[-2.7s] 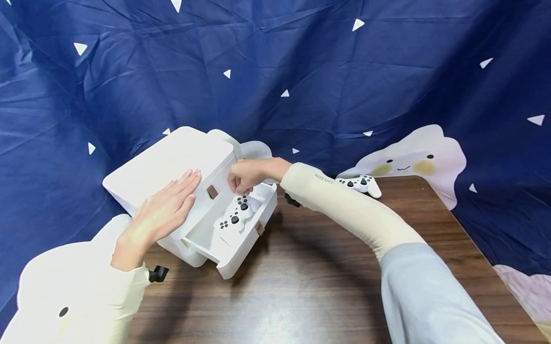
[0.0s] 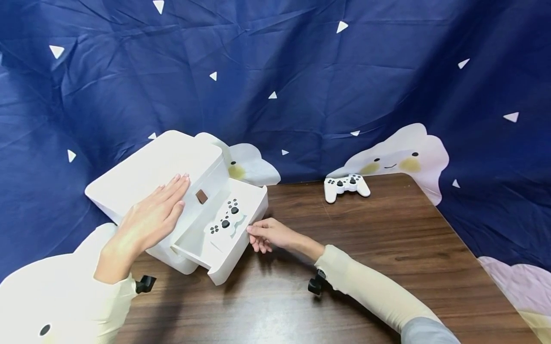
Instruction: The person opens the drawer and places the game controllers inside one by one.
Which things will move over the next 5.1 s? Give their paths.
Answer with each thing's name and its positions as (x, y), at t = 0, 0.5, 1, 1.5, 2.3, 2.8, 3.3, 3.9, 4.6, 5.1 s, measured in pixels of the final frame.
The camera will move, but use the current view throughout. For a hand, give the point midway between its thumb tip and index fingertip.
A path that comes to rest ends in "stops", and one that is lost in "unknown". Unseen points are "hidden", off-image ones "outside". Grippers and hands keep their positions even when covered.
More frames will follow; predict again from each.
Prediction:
white drawer with brown tab: (243, 236) (234, 233) (220, 226) (207, 221) stops
white drawer with brown tab: hidden hidden hidden hidden (212, 233) (212, 233) (212, 233) (213, 232) (222, 237) (240, 245)
right hand: (256, 237) (245, 234) (231, 227) (217, 220) (214, 218) (226, 216) (227, 229) (223, 232) (233, 238) (252, 245)

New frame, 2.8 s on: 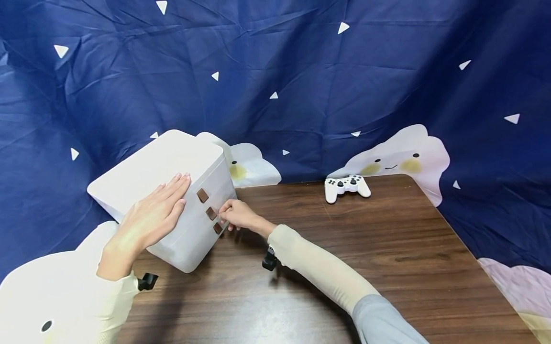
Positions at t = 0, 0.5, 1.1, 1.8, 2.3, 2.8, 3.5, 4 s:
white drawer with brown tab: (214, 231) (214, 231) (213, 232) (222, 236) (240, 244) (247, 247) stops
right hand: (226, 216) (228, 228) (223, 232) (234, 237) (252, 245) (260, 249) (285, 237) (326, 209)

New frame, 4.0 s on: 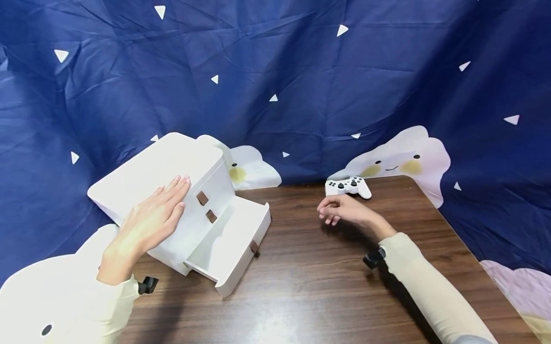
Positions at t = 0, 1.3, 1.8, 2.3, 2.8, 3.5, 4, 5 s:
white game controller: (347, 186) (347, 187) (342, 193) (340, 193) (341, 194) (341, 196) (341, 193) (332, 180)
right hand: (326, 211) (365, 180) (360, 189) (354, 192) (354, 195) (356, 196) (356, 192) (348, 178)

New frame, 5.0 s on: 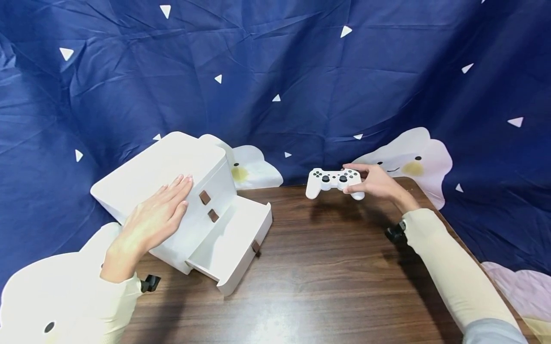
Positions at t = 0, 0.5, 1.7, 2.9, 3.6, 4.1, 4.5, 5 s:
white game controller: (334, 181) (324, 177) (268, 188) (233, 225) (231, 228) (232, 229) (234, 231) (232, 235)
right hand: (350, 178) (338, 171) (279, 180) (239, 213) (238, 217) (238, 219) (242, 220) (241, 215)

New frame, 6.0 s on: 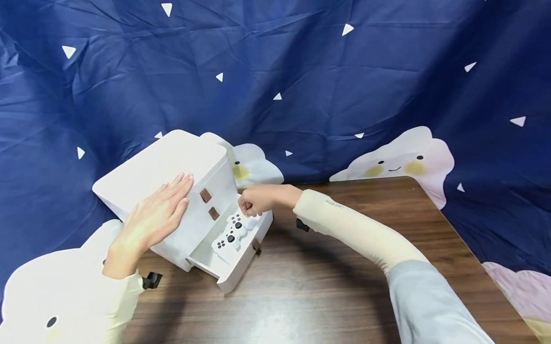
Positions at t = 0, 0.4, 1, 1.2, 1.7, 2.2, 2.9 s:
white drawer with brown tab: (249, 247) (249, 247) (249, 247) (249, 247) (249, 247) (249, 246) (236, 240)
right hand: (255, 215) (267, 223) (271, 242) (266, 245) (264, 246) (261, 249) (247, 241)

